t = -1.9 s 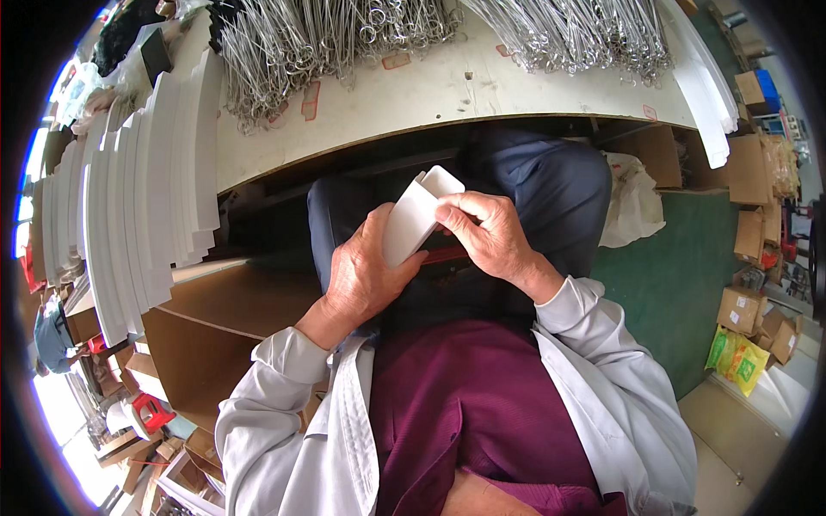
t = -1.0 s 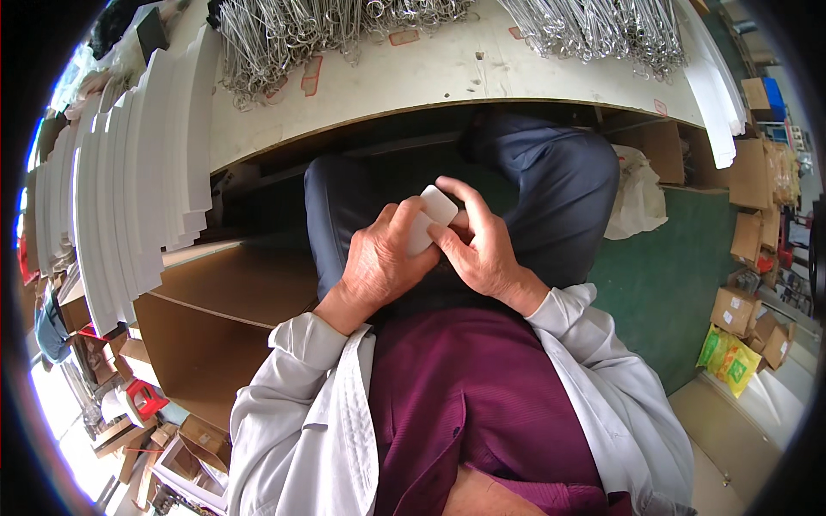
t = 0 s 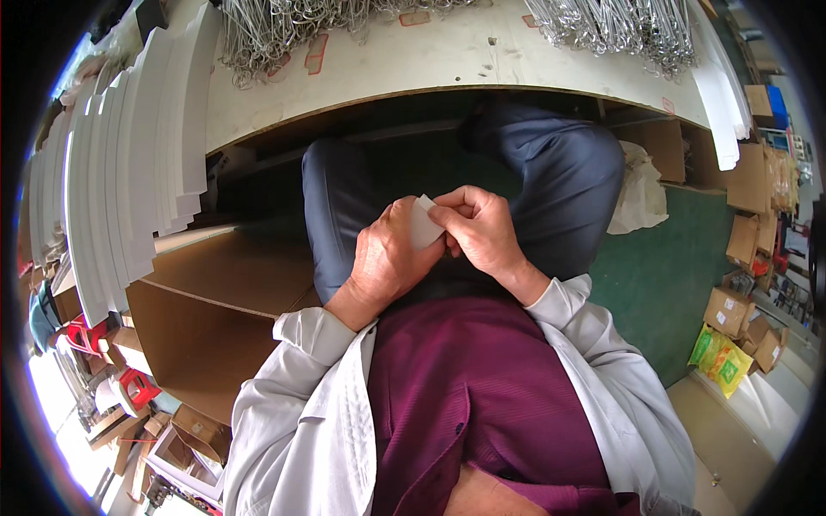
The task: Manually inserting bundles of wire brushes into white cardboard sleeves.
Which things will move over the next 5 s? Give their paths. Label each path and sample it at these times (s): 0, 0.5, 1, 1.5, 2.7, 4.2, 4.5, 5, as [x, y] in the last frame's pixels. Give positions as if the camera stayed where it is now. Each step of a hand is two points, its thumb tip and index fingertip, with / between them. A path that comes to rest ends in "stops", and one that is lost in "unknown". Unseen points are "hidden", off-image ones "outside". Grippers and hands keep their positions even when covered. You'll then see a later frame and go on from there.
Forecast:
white cardboard sleeve: [423, 224] [426, 225] [417, 224] [418, 215] [369, 72] [345, 69] stops
left hand: [440, 236]/[414, 198] [436, 237]/[418, 202] [434, 237]/[411, 198] [433, 229]/[412, 193] [358, 49]/[344, 44] unknown
right hand: [432, 211]/[436, 212] [437, 205]/[441, 216] [424, 230]/[424, 196] [432, 211]/[427, 186] [455, 68]/[463, 40] [323, 12]/outside [322, 12]/outside [319, 180]/[325, 133]

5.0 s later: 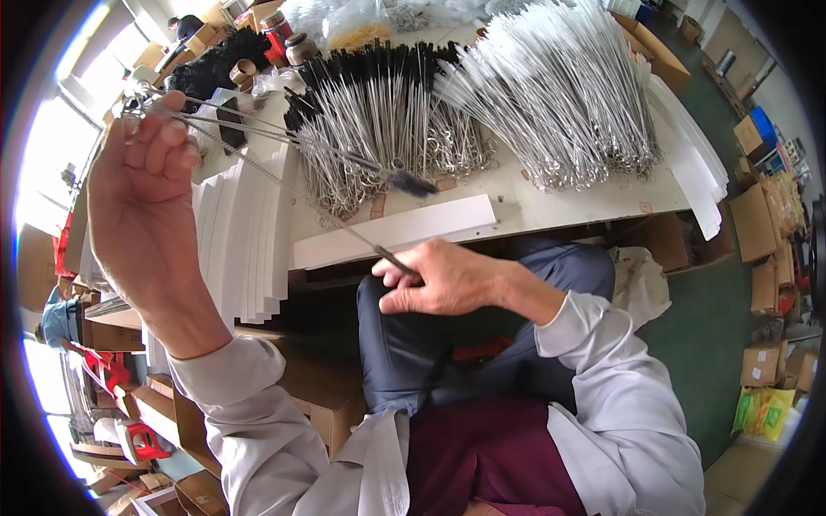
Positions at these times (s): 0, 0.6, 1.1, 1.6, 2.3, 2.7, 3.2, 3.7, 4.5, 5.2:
bundle of black-bristled wire brushes: [290, 155] [477, 241] [545, 249] [570, 223] [618, 212] [610, 218] [607, 204] [549, 126] [523, 124] [464, 208]
bundle of white-bristled wire brushes: hidden hidden hidden hidden hidden hidden hidden [507, 88] [421, 132] [464, 211]
left hand: [106, 151]/[135, 120] [313, 161]/[338, 176] [405, 240]/[415, 252] [460, 273]/[464, 283] [511, 239]/[508, 246] [538, 169]/[535, 151] [525, 151]/[537, 145] [460, 57]/[470, 48] [318, 5]/[374, 3] [414, 136]/[446, 118]
right hand: [387, 305]/[388, 272] [477, 314]/[429, 221] [556, 226]/[523, 214] [587, 209]/[560, 205] [619, 216]/[596, 209] [609, 227]/[590, 220] [607, 215]/[586, 215] [549, 122]/[532, 133] [528, 111]/[510, 129] [464, 195]/[450, 231]

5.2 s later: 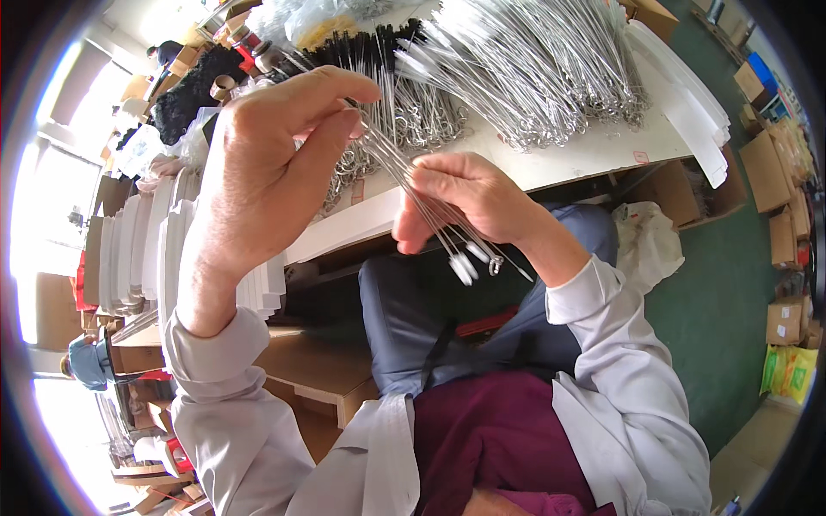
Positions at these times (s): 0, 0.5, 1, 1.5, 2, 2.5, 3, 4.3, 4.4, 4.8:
bundle of black-bristled wire brushes: [419, 181] [452, 220] [462, 224] [466, 231] [456, 235] [462, 233] [469, 235] [466, 244] [463, 243] [494, 224]
bundle of white-bristled wire brushes: [410, 183] [441, 221] [450, 224] [449, 234] [447, 239] [450, 233] [465, 238] [459, 248] [460, 246] [491, 227]
left hand: [336, 123]/[368, 97] [349, 162]/[350, 165] [368, 167]/[373, 170] [363, 193]/[380, 187] [354, 199]/[370, 192] [352, 194]/[358, 187] [383, 225]/[385, 214] [381, 222]/[385, 214] [380, 220]/[388, 214] [376, 224]/[355, 199]
right hand: [417, 167]/[409, 205] [469, 227]/[462, 251] [479, 241]/[469, 248] [476, 241]/[468, 255] [470, 249]/[460, 255] [472, 244]/[470, 257] [479, 244]/[476, 260] [474, 252]/[473, 269] [473, 251]/[472, 267] [504, 233]/[501, 250]

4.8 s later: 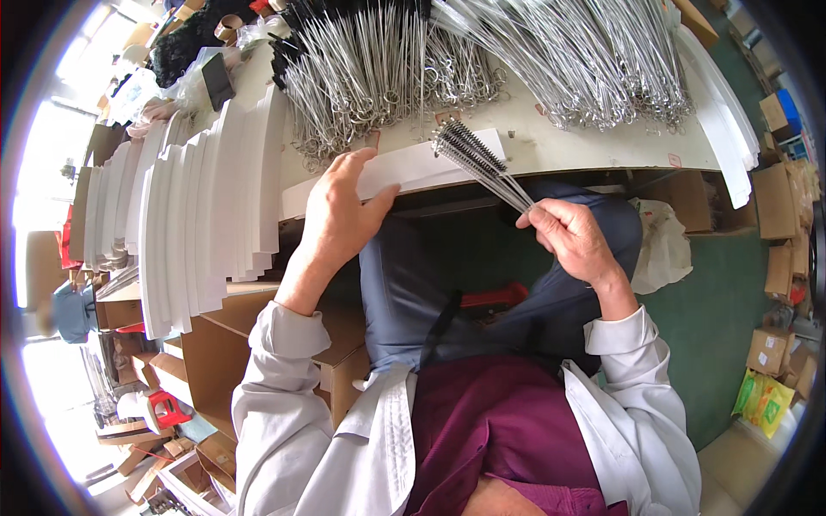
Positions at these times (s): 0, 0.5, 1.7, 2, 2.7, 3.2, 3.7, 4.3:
white cardboard sleeve: [394, 172] [393, 159] [293, 190] [300, 192] [307, 195] [316, 195] [318, 215] [328, 225]
bundle of black-bristled wire brushes: [520, 200] [562, 197] [481, 262] [482, 264] [486, 265] [477, 251] [481, 251] [440, 248]
bundle of white-bristled wire brushes: [516, 203] [558, 200] [488, 272] [489, 275] [494, 274] [493, 259] [496, 257] [466, 262]
left hand: [388, 184]/[367, 153] [361, 192]/[355, 173] [274, 151]/[295, 143] [278, 155]/[298, 148] [291, 156]/[316, 146] [307, 160]/[332, 153] [308, 181]/[327, 176] [314, 194]/[334, 191]
right hand: [531, 212]/[523, 229] [572, 208]/[560, 225] [504, 277]/[506, 284] [504, 280]/[510, 285] [509, 273]/[512, 280] [511, 259]/[514, 267] [510, 256]/[517, 254] [487, 266]/[484, 254]

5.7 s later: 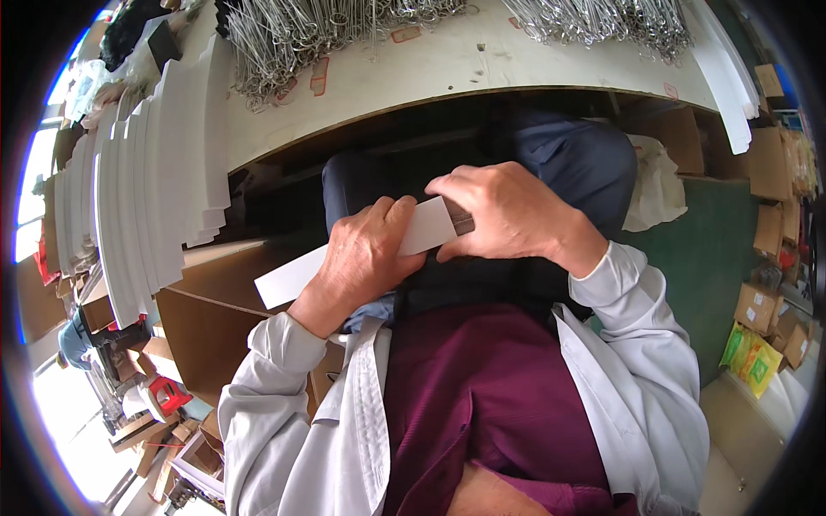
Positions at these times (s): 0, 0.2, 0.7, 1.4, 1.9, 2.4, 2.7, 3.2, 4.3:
white cardboard sleeve: [357, 250] [382, 246] [415, 228] [422, 228] [433, 226] [436, 229] [440, 232] [427, 228] [431, 237]
bundle of white-bristled wire brushes: [461, 217] [470, 197] [444, 190] [440, 202] [448, 199] hidden hidden hidden hidden
left hand: [415, 248]/[410, 203] [427, 243]/[413, 202] [435, 239]/[408, 196] [439, 244]/[411, 196] [456, 240]/[432, 182] [455, 242]/[441, 193] [450, 245]/[446, 203] [451, 236]/[423, 192] [447, 246]/[424, 209]
right hand: [450, 242]/[447, 190] [466, 183]/[478, 149] [447, 218]/[449, 171] [465, 212]/[456, 202] [463, 206]/[460, 190] [460, 214]/[462, 205] [456, 215]/[456, 206] [440, 224]/[442, 207] [447, 209]/[452, 216]

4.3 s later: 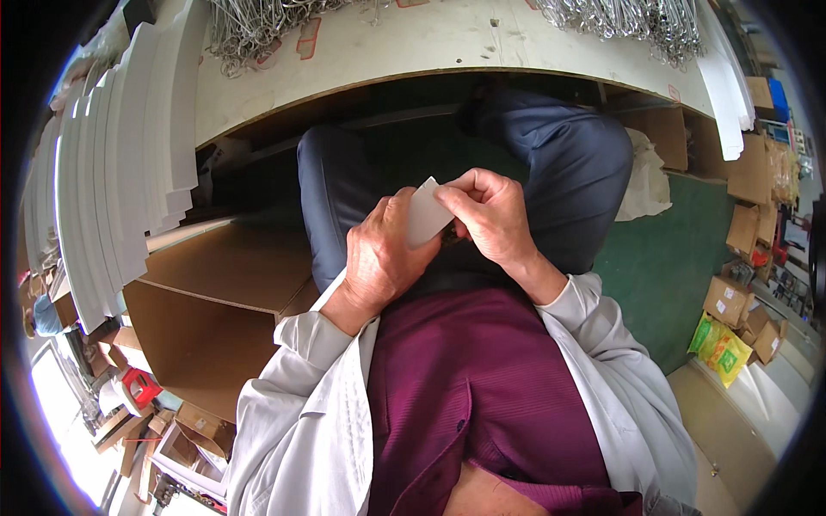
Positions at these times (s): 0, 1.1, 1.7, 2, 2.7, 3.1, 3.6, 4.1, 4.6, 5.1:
white cardboard sleeve: [419, 221] [412, 217] [377, 227] [221, 194] [42, 214] [52, 198] [64, 210] stops
left hand: [435, 229]/[412, 190] [430, 226]/[407, 184] [383, 244]/[374, 218] [228, 211]/[214, 195] [47, 231]/[37, 227] [55, 213]/[51, 217] [65, 202]/[56, 206] [65, 209]/[50, 213] [69, 215]/[60, 211] [70, 212]/[60, 204]
right hand: [438, 190]/[443, 199] [422, 218]/[424, 174] [446, 149]/[436, 119] [461, 60]/[460, 45] [464, 47]/[461, 38] stops

